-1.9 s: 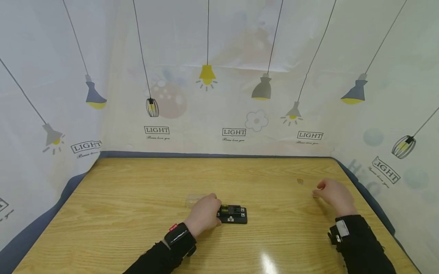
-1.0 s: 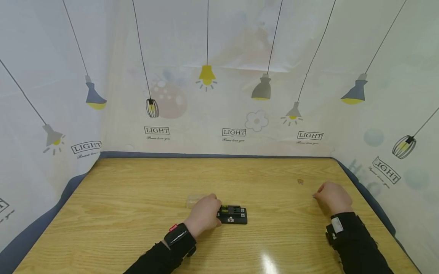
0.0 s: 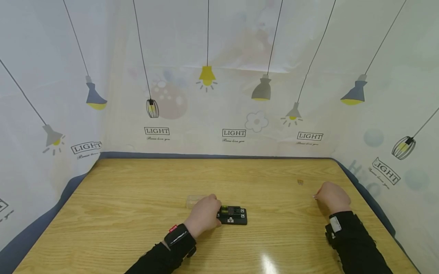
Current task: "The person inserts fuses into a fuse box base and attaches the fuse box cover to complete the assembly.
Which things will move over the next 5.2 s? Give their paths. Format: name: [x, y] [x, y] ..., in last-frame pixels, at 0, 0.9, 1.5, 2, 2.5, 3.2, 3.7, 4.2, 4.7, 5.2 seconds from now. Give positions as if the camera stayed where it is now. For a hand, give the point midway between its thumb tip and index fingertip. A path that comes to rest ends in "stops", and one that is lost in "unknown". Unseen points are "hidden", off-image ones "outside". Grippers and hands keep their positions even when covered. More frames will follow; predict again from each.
small gray blade fuse: [315, 198] [310, 196] [296, 195] [282, 195] [268, 196] [257, 201] [248, 205] [241, 206] [236, 205] [235, 206]
right hand: [312, 196] [309, 194] [295, 191] [282, 192] [268, 191] [257, 196] [248, 200] [241, 201] [236, 201] [236, 201]

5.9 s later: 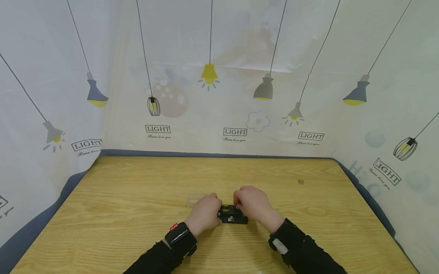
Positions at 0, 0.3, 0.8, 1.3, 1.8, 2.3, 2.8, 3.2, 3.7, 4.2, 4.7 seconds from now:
right hand: [236, 202] [236, 203] [236, 202] [236, 202] [237, 202] [236, 203] [236, 204] [234, 203] [245, 194] [263, 187] [281, 181]

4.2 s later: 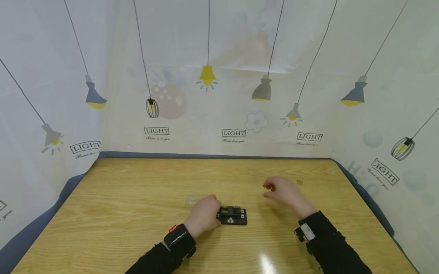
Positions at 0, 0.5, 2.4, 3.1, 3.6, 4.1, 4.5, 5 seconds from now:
small amber blade fuse: [300, 183] hidden [299, 182] [299, 183] [300, 182] [300, 182] [296, 182] [288, 184]
right hand: [262, 188] [280, 182] [296, 180] [296, 181] [297, 182] [297, 182] [296, 181] [287, 182]

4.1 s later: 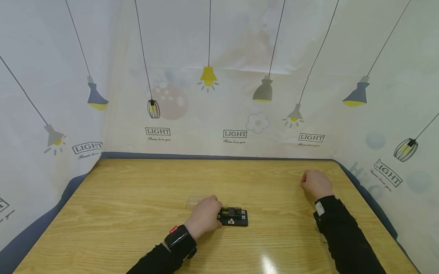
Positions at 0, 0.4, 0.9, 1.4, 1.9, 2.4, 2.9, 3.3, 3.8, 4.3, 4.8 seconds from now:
small amber blade fuse: [301, 183] [298, 183] [290, 185] [277, 189] [263, 194] [254, 199] [246, 204] [242, 207] [239, 210] stops
right hand: [299, 183] [297, 182] [288, 183] [276, 186] [263, 190] [254, 195] [247, 200] [243, 203] [240, 206] [238, 207] [237, 209]

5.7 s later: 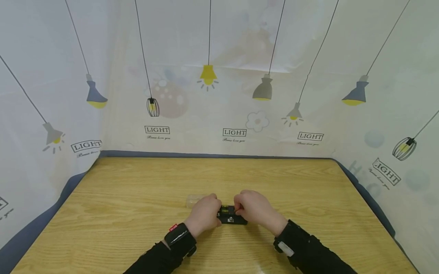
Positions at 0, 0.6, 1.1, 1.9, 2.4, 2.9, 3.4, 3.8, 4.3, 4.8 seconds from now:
left hand: [220, 214] [220, 214] [220, 214] [221, 214] [221, 214] [221, 214] [220, 214] [223, 209] [213, 196] [203, 195]

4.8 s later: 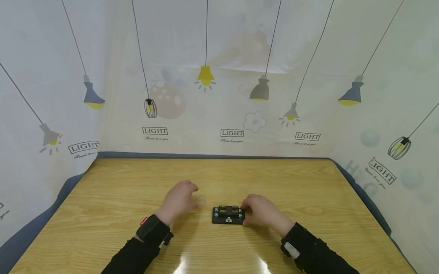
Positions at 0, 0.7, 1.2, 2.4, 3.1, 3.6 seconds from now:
clear plastic fuse box cover: [198, 202] [198, 200] [202, 199] [229, 204] [231, 207] [231, 209]
left hand: [200, 195] [200, 197] [208, 195] [231, 201] stops

